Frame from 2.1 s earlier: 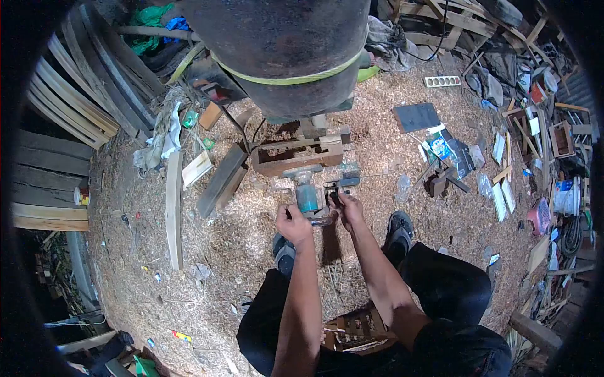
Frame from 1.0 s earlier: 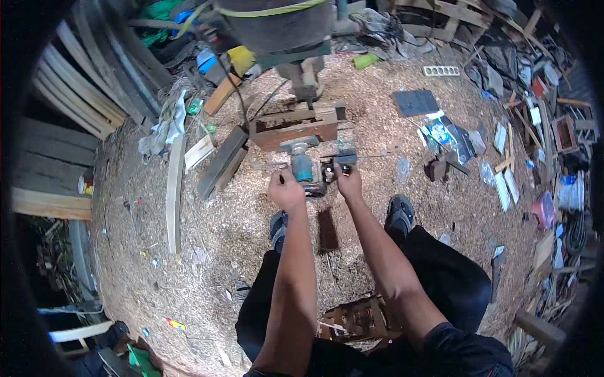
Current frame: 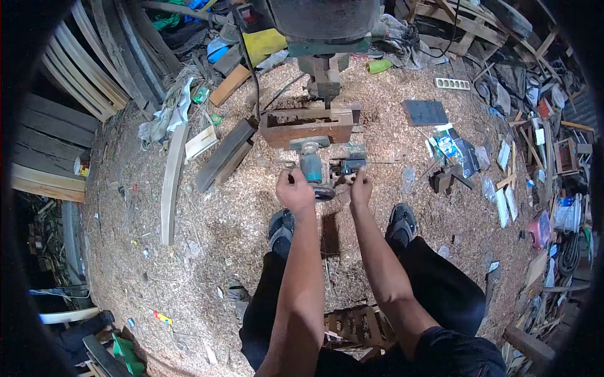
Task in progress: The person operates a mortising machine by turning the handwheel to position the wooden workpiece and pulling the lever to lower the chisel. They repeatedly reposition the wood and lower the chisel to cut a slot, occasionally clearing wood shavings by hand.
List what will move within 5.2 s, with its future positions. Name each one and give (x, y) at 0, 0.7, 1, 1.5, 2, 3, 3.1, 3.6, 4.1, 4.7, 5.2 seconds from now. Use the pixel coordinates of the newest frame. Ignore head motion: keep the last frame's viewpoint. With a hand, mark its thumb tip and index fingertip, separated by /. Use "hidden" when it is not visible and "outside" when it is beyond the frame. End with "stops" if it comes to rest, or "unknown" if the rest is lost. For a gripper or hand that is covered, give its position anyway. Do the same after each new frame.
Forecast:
right hand: (359, 167)/(352, 176) (353, 165)/(350, 174) (353, 166)/(349, 176) (358, 165)/(346, 174) (357, 163)/(337, 172) (351, 165)/(345, 169) (355, 165)/(334, 169) (346, 169)/(351, 169) (345, 167)/(347, 170) (355, 165)/(340, 173) (346, 167)/(351, 168)

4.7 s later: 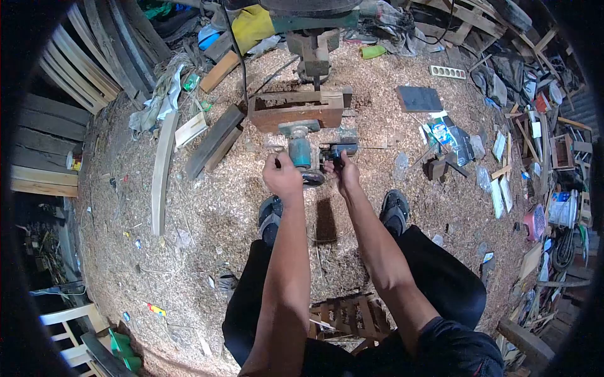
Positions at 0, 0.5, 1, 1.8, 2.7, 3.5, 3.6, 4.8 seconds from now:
right hand: (346, 150)/(330, 157) (336, 151)/(342, 153) (346, 150)/(334, 156) (342, 152)/(328, 159) (356, 147)/(346, 153) unknown

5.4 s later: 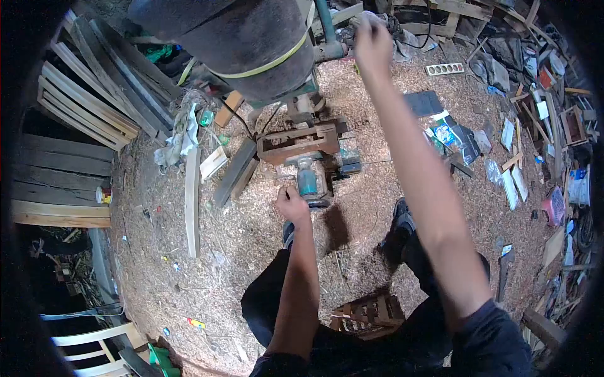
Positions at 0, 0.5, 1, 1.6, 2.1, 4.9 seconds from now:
green lever with black grip: (324, 17) (324, 17) (324, 17) (324, 17) (324, 17) outside
right hand: (360, 20)/(359, 22) (342, 175)/(339, 178) (333, 180)/(349, 175) (339, 171)/(338, 178) (335, 172)/(349, 173) unknown

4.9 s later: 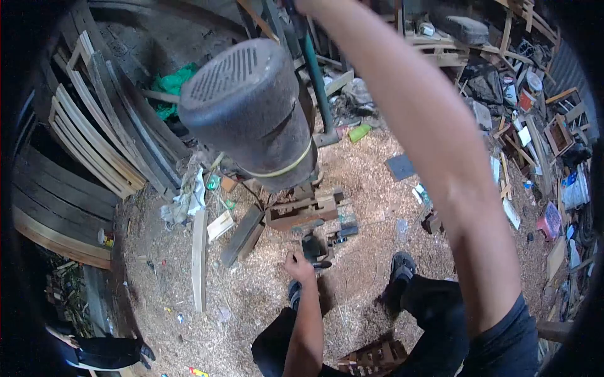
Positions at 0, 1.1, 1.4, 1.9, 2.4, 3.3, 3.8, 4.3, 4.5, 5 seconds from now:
green lever with black grip: (312, 66) (337, 126) (346, 155) (355, 223) (318, 87) (301, 37) (315, 80) stops
round metal vise handwheel: (318, 265) (318, 265) (318, 265) (318, 265) (318, 265) (318, 265) (318, 265) (318, 265) (316, 268) (304, 290)
left hand: (295, 252)/(300, 259) (297, 245)/(301, 251) (297, 246)/(301, 254) (298, 246)/(299, 249) (299, 247)/(300, 250) (175, 71)/(193, 67) (184, 131)/(193, 125) (300, 264)/(295, 258) (307, 271)/(300, 261) (240, 229)/(231, 218)
right hand: outside (355, 69)/(328, 112) (370, 124)/(346, 159) (383, 291)/(370, 280) outside (284, 9)/(296, 7) (310, 69)/(313, 61) (335, 258)/(339, 251) (328, 276)/(334, 268) (305, 208)/(314, 199)

